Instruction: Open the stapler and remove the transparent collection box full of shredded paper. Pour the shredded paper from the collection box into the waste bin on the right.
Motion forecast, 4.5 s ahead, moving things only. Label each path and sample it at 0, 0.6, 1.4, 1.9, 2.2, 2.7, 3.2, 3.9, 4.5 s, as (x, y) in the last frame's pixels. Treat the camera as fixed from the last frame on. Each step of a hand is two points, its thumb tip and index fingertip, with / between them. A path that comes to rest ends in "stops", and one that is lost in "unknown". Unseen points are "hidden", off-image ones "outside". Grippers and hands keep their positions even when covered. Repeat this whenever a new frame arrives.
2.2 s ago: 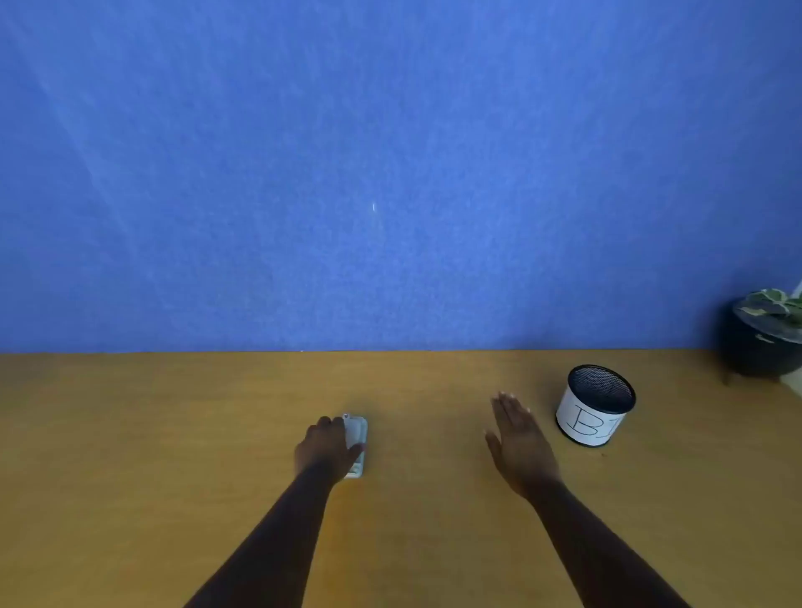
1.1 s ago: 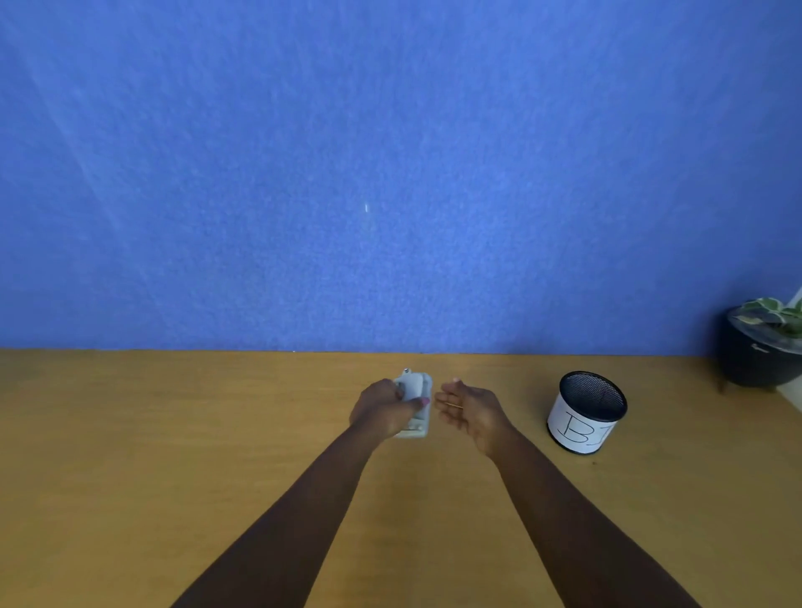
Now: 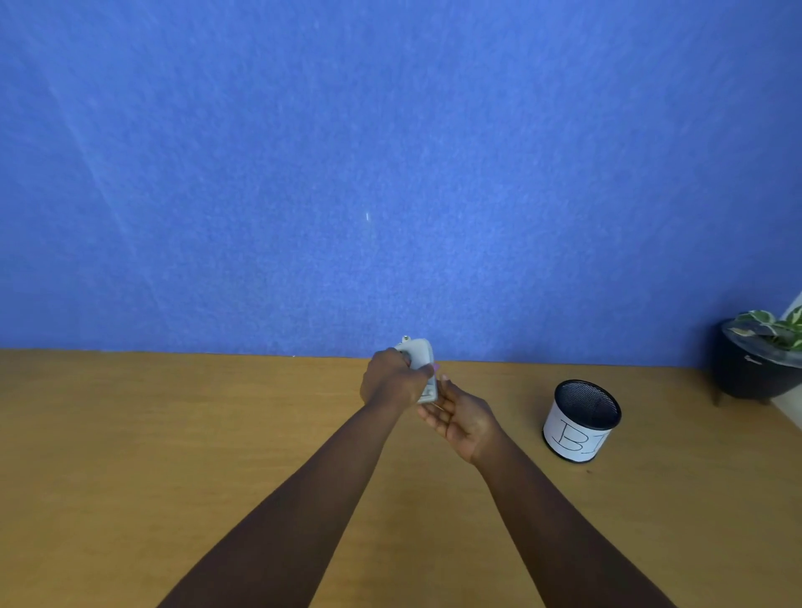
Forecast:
light grey hole punch: (417, 369) (416, 371) (407, 370) (349, 388) (329, 420) (320, 444) stops
transparent plastic collection tray: hidden hidden (419, 400) (424, 398) (424, 399) (422, 397) (423, 395) (434, 409) (496, 394)
left hand: (435, 362)/(415, 377) (433, 360)/(407, 373) (418, 358)/(391, 374) (364, 380)/(342, 389) (345, 415)/(325, 424) (334, 443)/(313, 450) (335, 443)/(307, 448) (415, 383)/(411, 389) (459, 362)/(465, 369)
right hand: (436, 376)/(422, 385) (430, 389)/(416, 394) (432, 404)/(425, 412) (438, 411)/(432, 415) (439, 412)/(434, 415) (437, 410)/(432, 414) (440, 408)/(435, 412) (458, 417)/(451, 423) (521, 412)/(517, 408)

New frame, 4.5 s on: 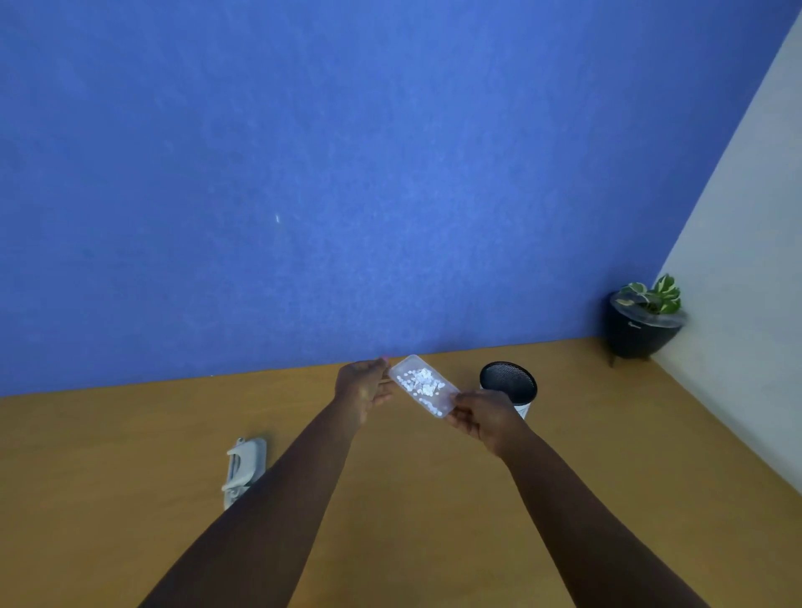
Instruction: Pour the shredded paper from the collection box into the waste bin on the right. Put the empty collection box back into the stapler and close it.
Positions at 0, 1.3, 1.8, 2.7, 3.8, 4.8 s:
transparent plastic collection tray: (425, 386) (523, 383) (514, 380) (510, 375) (517, 372) (443, 370)
left hand: (386, 360)/(393, 366) (468, 414)/(491, 381) (467, 416)/(488, 388) (469, 413)/(489, 384) (470, 412)/(488, 385) (434, 364)/(435, 367)
right hand: (449, 400)/(445, 397) (549, 375)/(543, 369) (529, 361)/(530, 375) (535, 365)/(533, 372) (543, 366)/(541, 361) (457, 394)/(458, 397)

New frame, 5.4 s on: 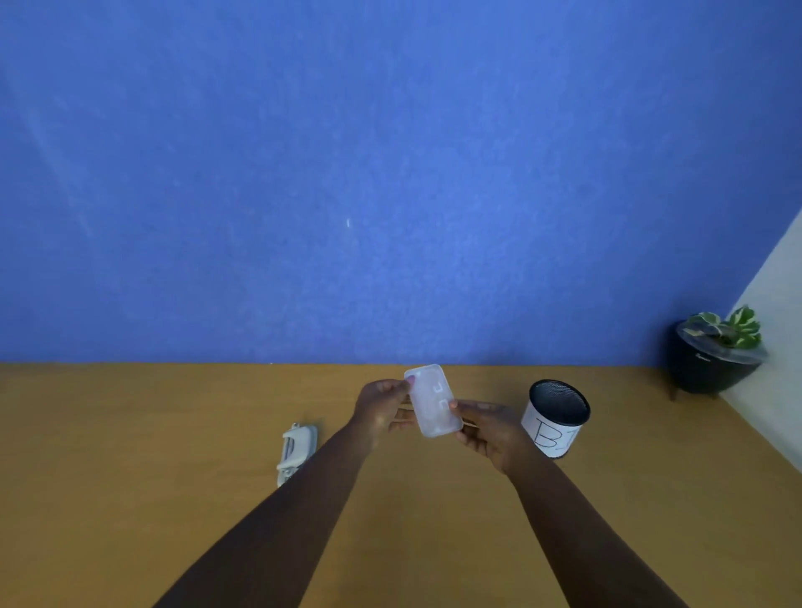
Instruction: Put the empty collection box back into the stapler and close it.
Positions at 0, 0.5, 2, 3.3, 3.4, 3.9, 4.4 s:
light grey hole punch: (297, 454) (297, 454) (416, 416) (412, 419) (412, 419) (427, 430) (431, 421)
left hand: (414, 379)/(416, 392) (307, 446)/(278, 452) (427, 404)/(406, 411) (391, 396)/(403, 397) (391, 396)/(402, 397) (412, 398)/(425, 399) (421, 418)/(431, 422)
right hand: (446, 403)/(443, 407) (434, 418)/(434, 420) (431, 428)/(428, 427) (426, 425)/(419, 423) (426, 423)/(417, 422) (435, 397)/(433, 399) (447, 399)/(437, 407)

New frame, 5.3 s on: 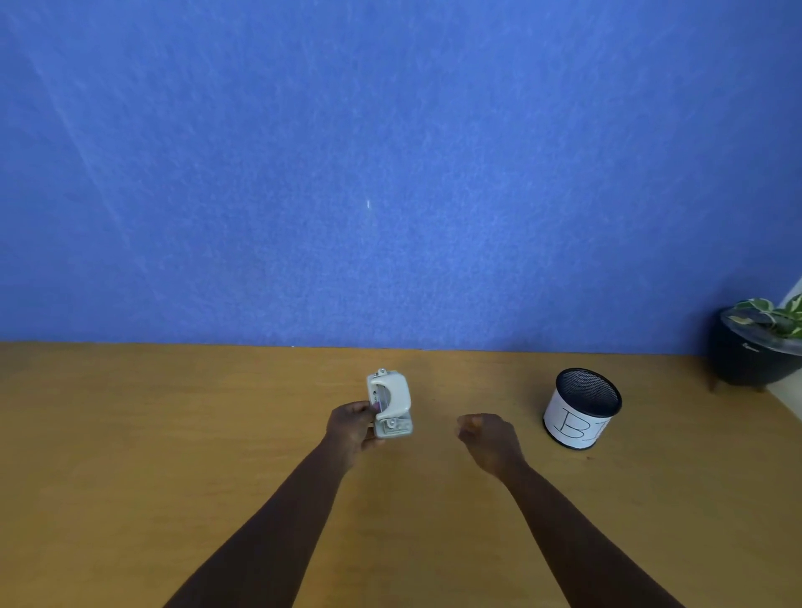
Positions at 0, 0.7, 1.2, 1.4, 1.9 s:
light grey hole punch: (390, 404) (319, 439) stops
left hand: (379, 406)/(382, 410) (305, 440)/(307, 441) (307, 437)/(299, 435) (305, 440)/(298, 438) (302, 442)/(301, 439)
right hand: (459, 426)/(460, 419) (459, 446)/(479, 412) stops

